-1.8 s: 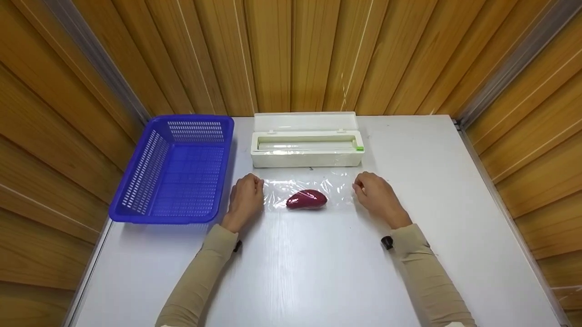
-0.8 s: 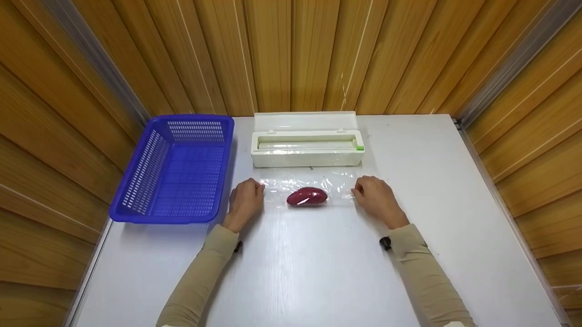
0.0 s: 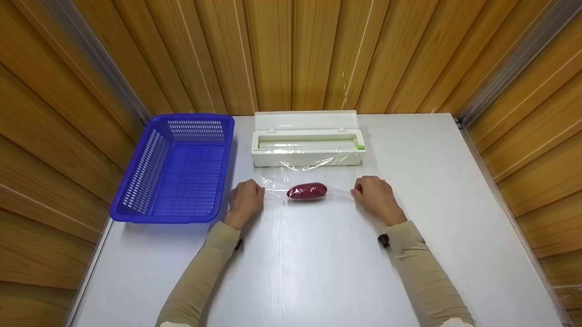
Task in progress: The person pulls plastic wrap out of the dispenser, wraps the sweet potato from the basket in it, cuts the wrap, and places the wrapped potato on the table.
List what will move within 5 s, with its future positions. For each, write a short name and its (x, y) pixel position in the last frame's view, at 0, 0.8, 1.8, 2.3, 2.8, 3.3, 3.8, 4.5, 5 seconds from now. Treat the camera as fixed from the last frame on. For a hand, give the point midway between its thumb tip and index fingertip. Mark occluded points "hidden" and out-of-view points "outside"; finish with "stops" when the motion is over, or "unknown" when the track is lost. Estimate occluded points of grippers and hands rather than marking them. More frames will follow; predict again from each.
clear plastic wrap sheet: (307, 181) (308, 180) (310, 183) (310, 183) (309, 184) (312, 183) (319, 184) stops
left hand: (266, 194) (265, 195) (266, 193) (264, 191) (265, 187) (271, 183) (282, 177) (297, 170) (306, 165)
right hand: (359, 195) (360, 193) (360, 192) (364, 188) (367, 185) (369, 178) (369, 168) (365, 155) (363, 150)

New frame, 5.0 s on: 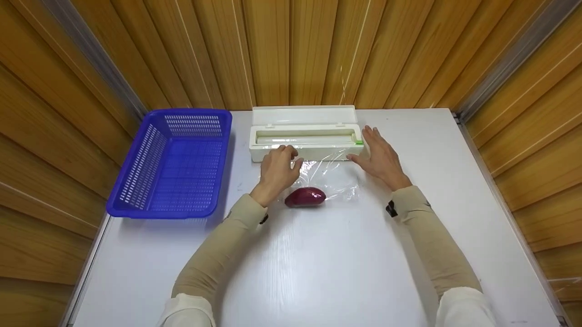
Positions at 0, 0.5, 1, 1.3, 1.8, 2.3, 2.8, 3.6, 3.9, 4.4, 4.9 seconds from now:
left hand: (304, 161) (316, 156) (324, 155) (326, 154) (338, 150) (349, 147) (360, 144) (362, 149) (359, 147) (357, 148) (355, 150)

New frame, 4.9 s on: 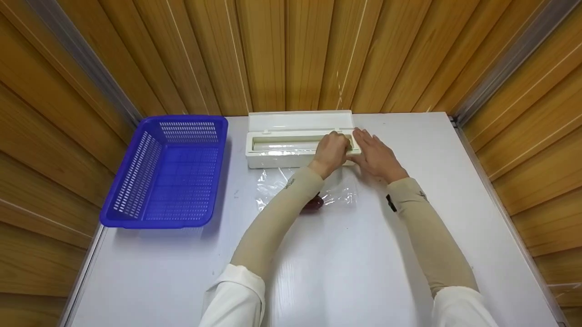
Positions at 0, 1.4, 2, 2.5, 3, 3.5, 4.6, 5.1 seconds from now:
left hand: (352, 155) (346, 153) (344, 152) (337, 152) (328, 151) (328, 152) (306, 152) (301, 152)

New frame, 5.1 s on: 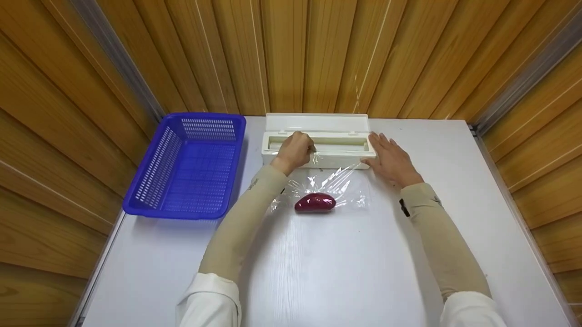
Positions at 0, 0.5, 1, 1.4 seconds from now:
left hand: (315, 153) (301, 153) (298, 152) (296, 153)

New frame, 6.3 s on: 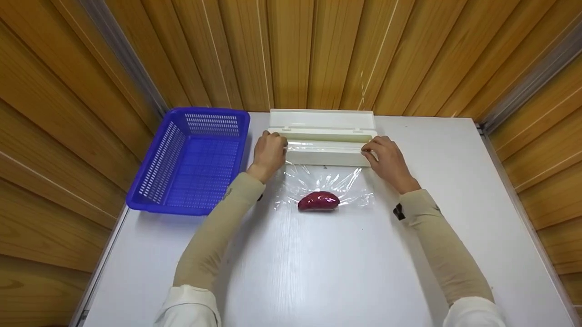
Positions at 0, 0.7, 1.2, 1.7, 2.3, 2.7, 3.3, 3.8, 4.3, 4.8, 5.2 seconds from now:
clear plastic wrap sheet: (323, 181) (324, 181) (324, 181) (323, 181) (324, 184) (325, 187) (325, 192) (324, 198) (323, 201) stops
left hand: (288, 151) (288, 152) (286, 154) (285, 156) (283, 160) (282, 166) (282, 176) (281, 190) (279, 207) (280, 219) (281, 222)
right hand: (368, 155) (372, 158) (372, 159) (374, 160) (379, 167) (382, 176) (384, 188) (385, 205) (383, 219) (379, 226) (376, 225)

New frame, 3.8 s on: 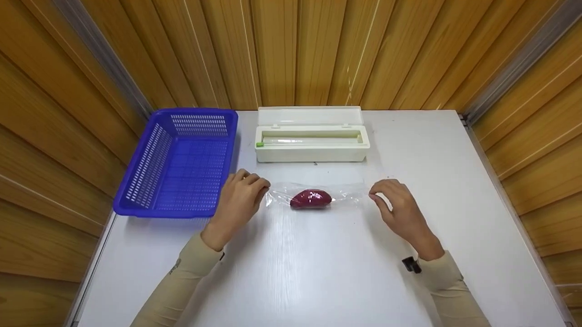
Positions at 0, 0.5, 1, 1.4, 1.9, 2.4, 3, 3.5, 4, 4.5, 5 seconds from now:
left hand: (272, 189) (272, 206) (273, 217) (273, 221) (270, 216) (269, 213) (269, 211) (274, 210) (292, 198) (301, 198) (300, 202)
right hand: (376, 199) (374, 213) (370, 219) (367, 219) (365, 215) (363, 212) (363, 210) (362, 205) (342, 200) (333, 201) (332, 201)

